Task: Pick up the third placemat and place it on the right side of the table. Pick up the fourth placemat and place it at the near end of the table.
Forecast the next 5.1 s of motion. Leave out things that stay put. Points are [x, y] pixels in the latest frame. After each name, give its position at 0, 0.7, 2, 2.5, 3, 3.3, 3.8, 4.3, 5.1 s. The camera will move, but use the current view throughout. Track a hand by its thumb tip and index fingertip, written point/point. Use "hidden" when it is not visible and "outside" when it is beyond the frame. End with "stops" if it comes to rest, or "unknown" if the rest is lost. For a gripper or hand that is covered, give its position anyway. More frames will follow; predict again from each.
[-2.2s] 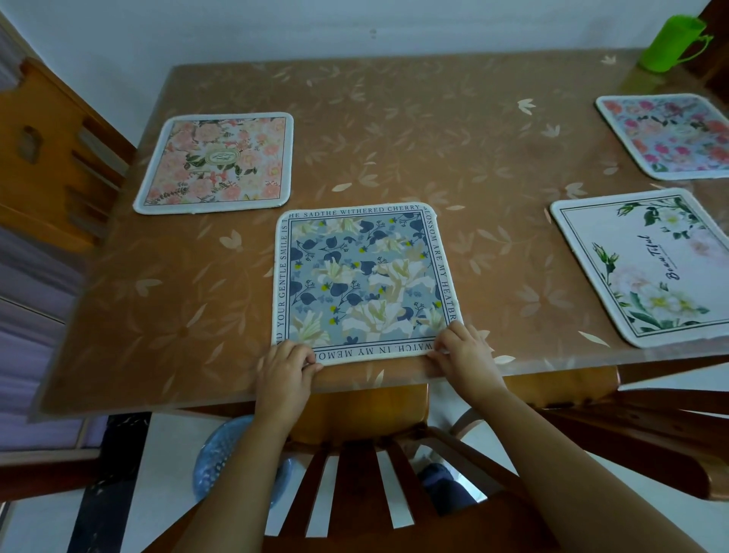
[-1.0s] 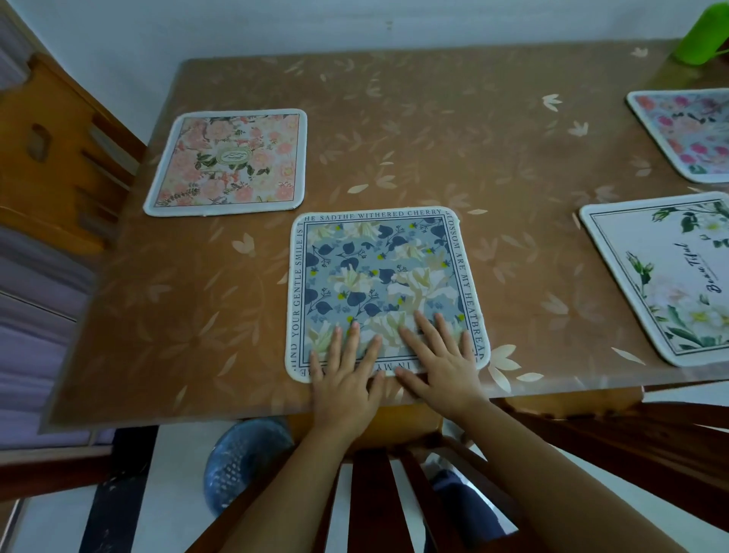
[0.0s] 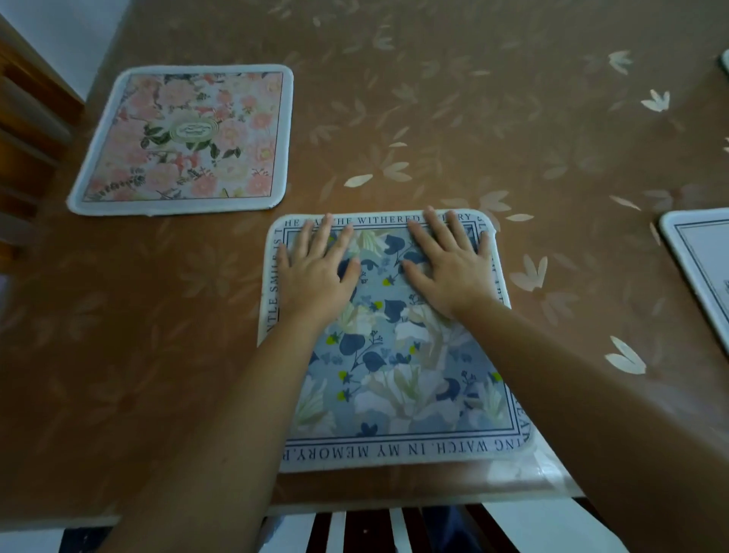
white floral 'Beautiful' placemat: [706, 262] [706, 262] [706, 262] [706, 262] [706, 262] [706, 262] [706, 262] [717, 304] [693, 284]
left hand: [357, 256]/[347, 221] [368, 414]/[340, 355] outside outside outside outside outside outside outside
right hand: [404, 259]/[412, 216] [426, 422]/[442, 358] outside outside outside outside outside outside outside

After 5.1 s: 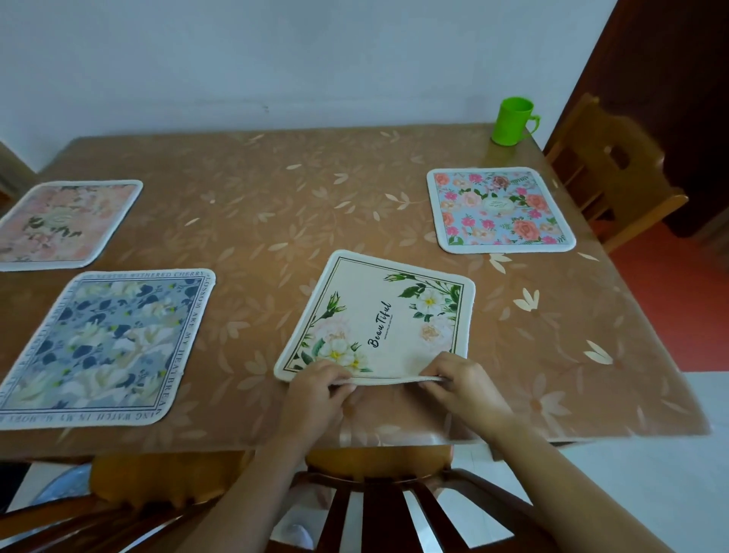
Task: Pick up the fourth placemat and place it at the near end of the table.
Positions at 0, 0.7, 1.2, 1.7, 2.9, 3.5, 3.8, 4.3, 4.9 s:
white floral 'Beautiful' placemat: [382, 324] [364, 326] [355, 335] [350, 336] [378, 332] [372, 334] stops
left hand: [353, 383]/[351, 373] [345, 389]/[347, 385] [345, 395]/[346, 397] [338, 412]/[335, 416] [307, 409]/[309, 408] [315, 417]/[323, 408] [318, 416]/[324, 417] [314, 412]/[320, 414] [320, 416]/[320, 416]
right hand: [422, 378]/[420, 380] [400, 384]/[399, 387] [369, 398]/[367, 397] [375, 383]/[379, 385] [422, 420]/[422, 403] [425, 420]/[427, 408] [429, 420]/[430, 409] [427, 418]/[426, 410] [427, 418]/[425, 412]

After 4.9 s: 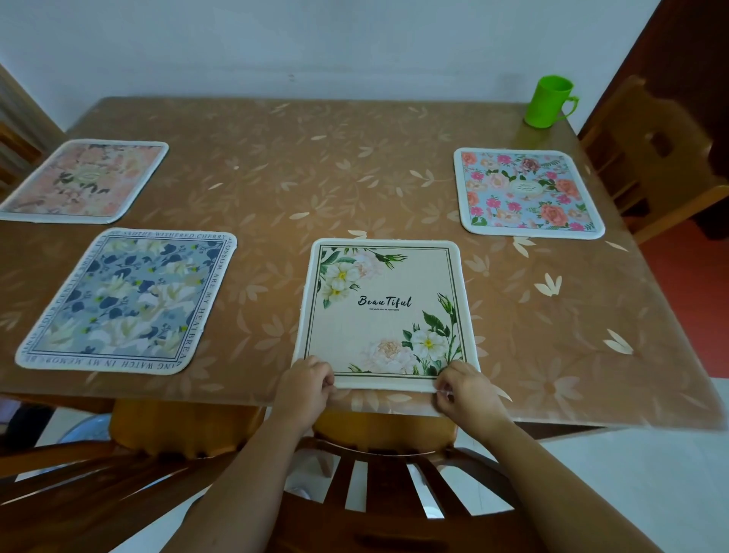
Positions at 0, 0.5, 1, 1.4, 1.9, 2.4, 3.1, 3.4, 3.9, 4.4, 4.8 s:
left hand: [334, 381]/[334, 381] [338, 381]/[334, 382] [338, 382]/[334, 382] [338, 381]/[334, 382] [350, 382]/[342, 362] [373, 335]/[367, 305] [378, 259]/[370, 235] [372, 293]/[360, 265] [370, 348]/[358, 317] [335, 355]/[336, 327] [247, 335]/[249, 306]
right hand: [439, 391]/[437, 386] [438, 391]/[437, 388] [440, 392]/[439, 388] [439, 393]/[438, 390] [427, 394]/[434, 367] [392, 337]/[401, 295] [401, 258]/[418, 234] [406, 283]/[425, 255] [395, 345]/[419, 315] [356, 360]/[378, 331] [291, 333]/[308, 305]

